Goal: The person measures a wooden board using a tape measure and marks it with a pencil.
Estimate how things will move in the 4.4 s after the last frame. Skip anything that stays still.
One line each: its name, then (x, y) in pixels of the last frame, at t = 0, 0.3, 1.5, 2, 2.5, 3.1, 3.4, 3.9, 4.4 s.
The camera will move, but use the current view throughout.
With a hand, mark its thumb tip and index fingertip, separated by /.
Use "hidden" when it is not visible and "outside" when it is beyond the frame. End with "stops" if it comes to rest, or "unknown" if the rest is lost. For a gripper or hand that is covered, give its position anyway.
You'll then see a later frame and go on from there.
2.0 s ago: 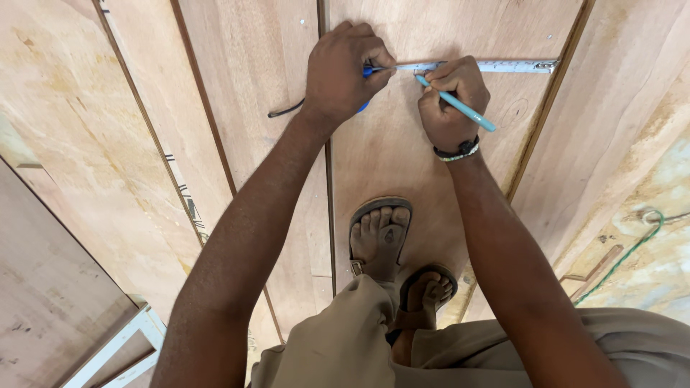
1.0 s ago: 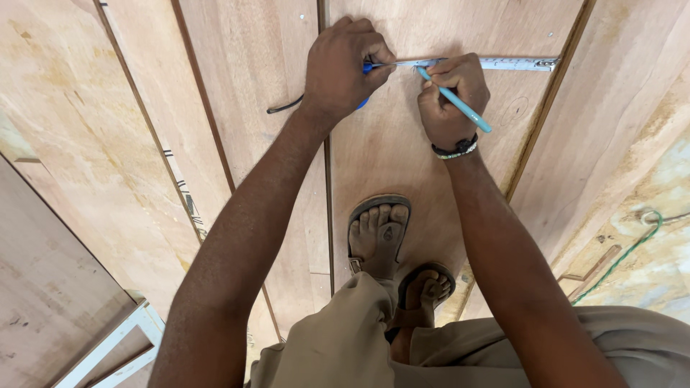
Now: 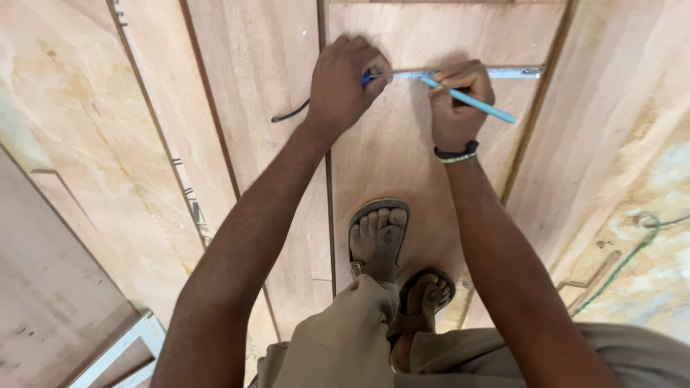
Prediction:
blue tape measure: (367, 80) (368, 119) outside outside outside outside outside outside outside
light blue pencil: (467, 99) outside hidden hidden hidden hidden hidden hidden hidden
long narrow plywood strip: (577, 124) (577, 124) (577, 124) (577, 124) (577, 124) (577, 124) (577, 124) (577, 124) (387, 365)
left hand: (387, 84)/(380, 77) (386, 117)/(381, 115) outside outside outside outside outside outside outside
right hand: (439, 85)/(448, 87) (542, 244)/(604, 231) outside outside outside outside outside outside outside

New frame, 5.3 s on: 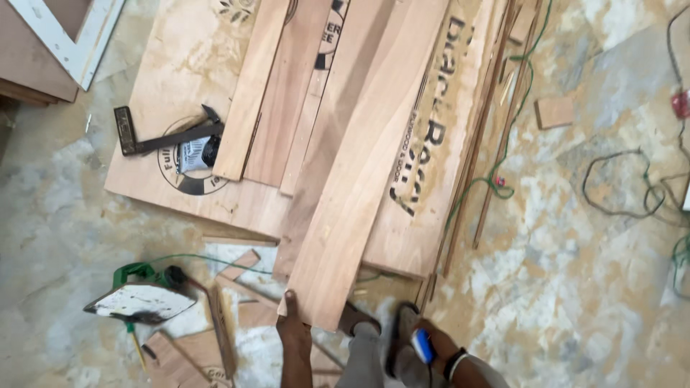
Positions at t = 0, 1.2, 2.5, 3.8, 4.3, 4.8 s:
blue tape measure: (423, 346) (399, 304) (312, 288) (307, 280) stops
long narrow plywood strip: (377, 124) (391, 189) (335, 180) (325, 187) (323, 179) (325, 168)
left hand: (291, 290)/(297, 286) (343, 336)/(339, 338) (285, 271)/(277, 274) (283, 268)/(284, 272) (284, 265)/(279, 267) (288, 265)/(285, 265)
right hand: (412, 304)/(410, 319) (404, 290)/(388, 287) (316, 283)/(317, 287) (310, 275)/(315, 277) (316, 274)/(317, 277) (316, 279)/(317, 279)

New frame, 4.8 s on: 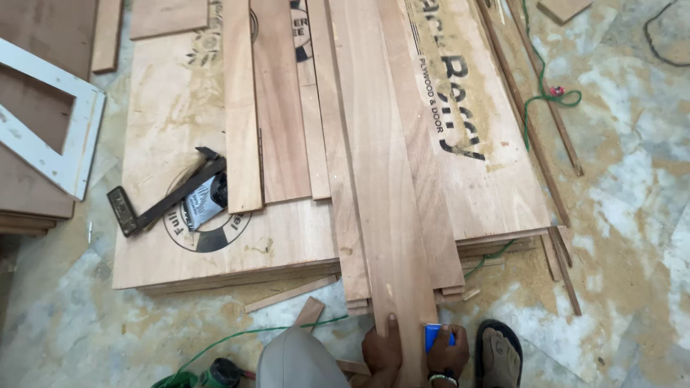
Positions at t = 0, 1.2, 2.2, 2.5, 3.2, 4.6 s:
blue tape measure: (438, 337) (442, 313) (449, 326) (440, 320) (500, 184) (500, 184)
long narrow plywood strip: (379, 151) (369, 168) (382, 175) (379, 205) (370, 195) (355, 173)
left hand: (394, 312)/(389, 323) (401, 308)/(392, 315) (400, 308)/(391, 314) (381, 304)/(378, 320) (367, 297)/(368, 311) (339, 282)/(345, 286)
right hand: (447, 323)/(449, 327) (449, 315)/(450, 322) (449, 313)/(452, 324) (439, 306)/(437, 318) (467, 251)/(466, 257) (388, 275)/(385, 276)

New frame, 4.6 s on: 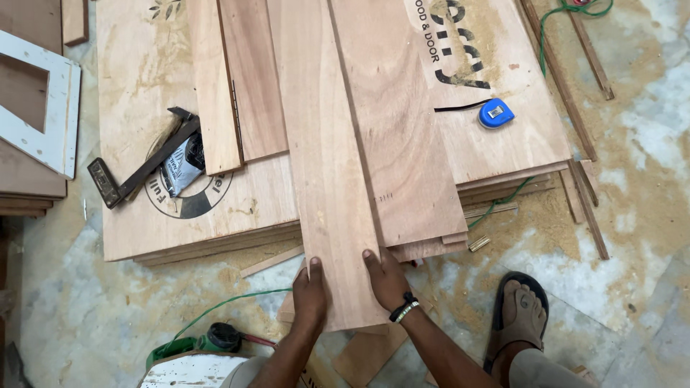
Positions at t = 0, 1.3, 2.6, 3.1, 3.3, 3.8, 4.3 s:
long narrow plywood strip: (323, 135) (333, 148) (335, 157) (340, 178) (343, 187) (343, 193) (341, 187)
left hand: (314, 261)/(325, 264) (324, 258)/(332, 265) (325, 257)/(335, 269) (324, 261)/(331, 280) (328, 270)/(335, 286) (335, 276)/(340, 282) (335, 278)/(339, 284)
right hand: (366, 251)/(367, 251) (378, 248)/(375, 258) (379, 248)/(377, 263) (382, 254)/(380, 267) (389, 264)/(385, 275) (389, 269)/(384, 278) (386, 271)/(383, 281)

